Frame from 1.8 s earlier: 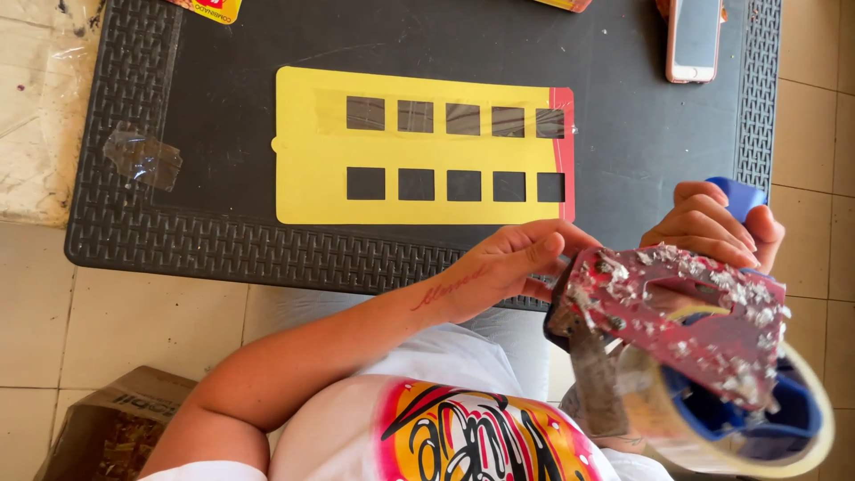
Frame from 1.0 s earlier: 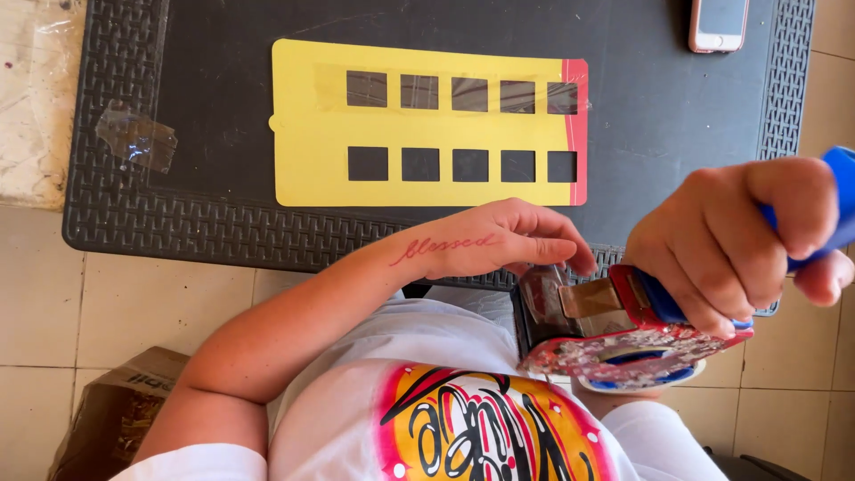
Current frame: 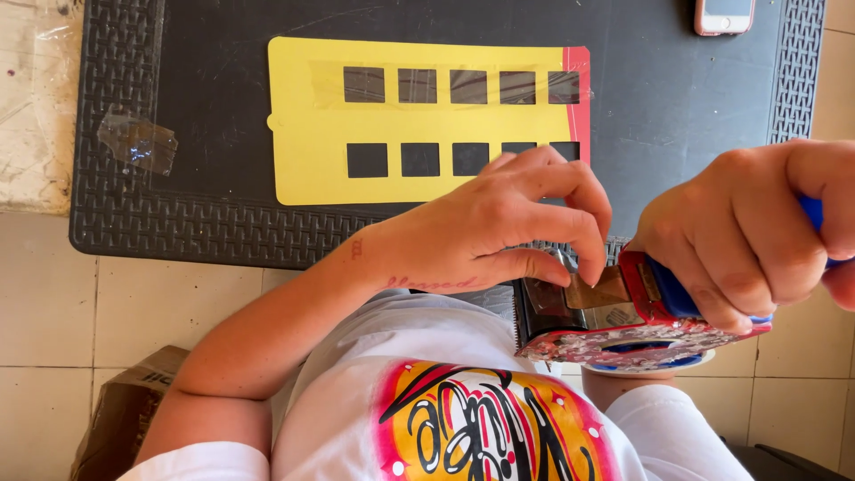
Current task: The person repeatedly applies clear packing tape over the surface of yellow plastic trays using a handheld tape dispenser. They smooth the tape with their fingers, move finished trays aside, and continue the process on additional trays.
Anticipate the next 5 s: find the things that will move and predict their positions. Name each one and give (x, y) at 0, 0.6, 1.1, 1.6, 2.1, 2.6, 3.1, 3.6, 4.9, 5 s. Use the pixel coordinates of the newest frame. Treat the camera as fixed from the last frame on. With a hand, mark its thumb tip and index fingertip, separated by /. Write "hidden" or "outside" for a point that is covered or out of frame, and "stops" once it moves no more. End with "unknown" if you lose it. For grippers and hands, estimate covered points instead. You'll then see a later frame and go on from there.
red and blue tape dispenser: (648, 310) (639, 307) (636, 310) (641, 317) (642, 314) (648, 312) (670, 275) (684, 181) (613, 154) (614, 154)
left hand: (582, 279)/(589, 277) (567, 253)/(560, 269) (558, 238)/(551, 245) (521, 272)/(452, 256) (490, 298)/(521, 319) (513, 262)/(567, 158) (475, 185)/(497, 183) (332, 125)/(343, 132) (340, 151)/(336, 147) (342, 152)/(336, 147)
right hand: (850, 288)/(838, 247) (817, 304)/(807, 253) (818, 288)/(806, 238) (829, 284)/(823, 246) (823, 293)/(815, 244) (820, 244)/(845, 234) (824, 166)/(809, 145) (747, 110)/(738, 135) (679, 102)/(678, 134) (680, 100)/(676, 131)

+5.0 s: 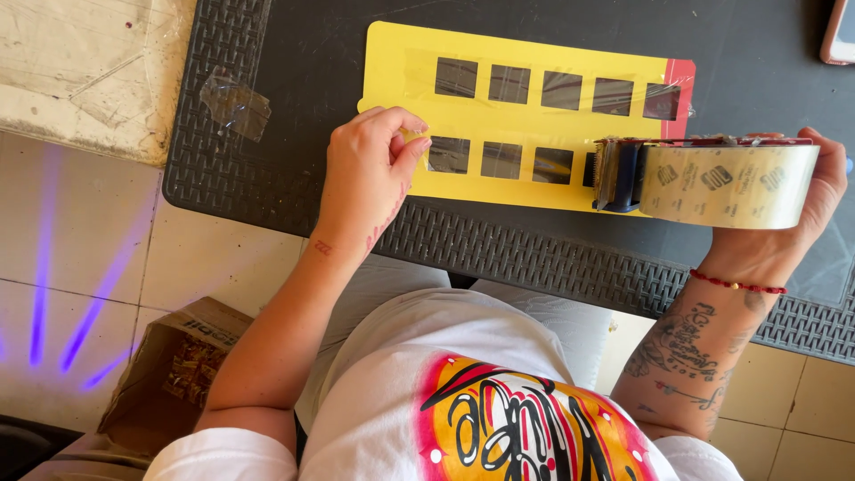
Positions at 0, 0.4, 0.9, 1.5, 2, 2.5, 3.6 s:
red and blue tape dispenser: (711, 178) (709, 176) (710, 173) (719, 159) (782, 142) (819, 197) (817, 226)
left hand: (426, 139)/(422, 133) (429, 142)/(426, 140) (423, 159)/(392, 108) (411, 179)/(442, 117) (410, 176)/(444, 112) (414, 173)/(448, 116) (669, 189)/(697, 125)
right hand: (803, 130)/(792, 162) (805, 124)/(801, 153) (802, 122)/(800, 144) (817, 134)/(801, 149) outside outside outside

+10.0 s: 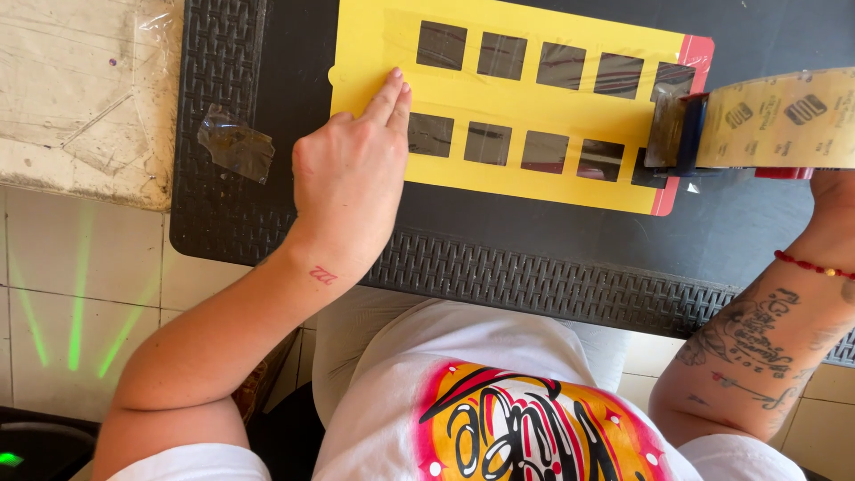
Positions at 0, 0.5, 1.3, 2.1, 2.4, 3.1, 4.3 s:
red and blue tape dispenser: hidden (776, 124) (819, 162) (722, 172) (729, 175) hidden outside
yellow tray with ten square holes and red edge: (516, 103) (516, 103) (516, 103) (516, 103) (516, 103) (516, 103) (529, 78)
left hand: (353, 140)/(394, 87) (566, 241)/(600, 138) (564, 239)/(598, 143) (565, 235)/(596, 141) (565, 237)/(596, 143) (560, 242)/(592, 144) (644, 73)/(625, 37)

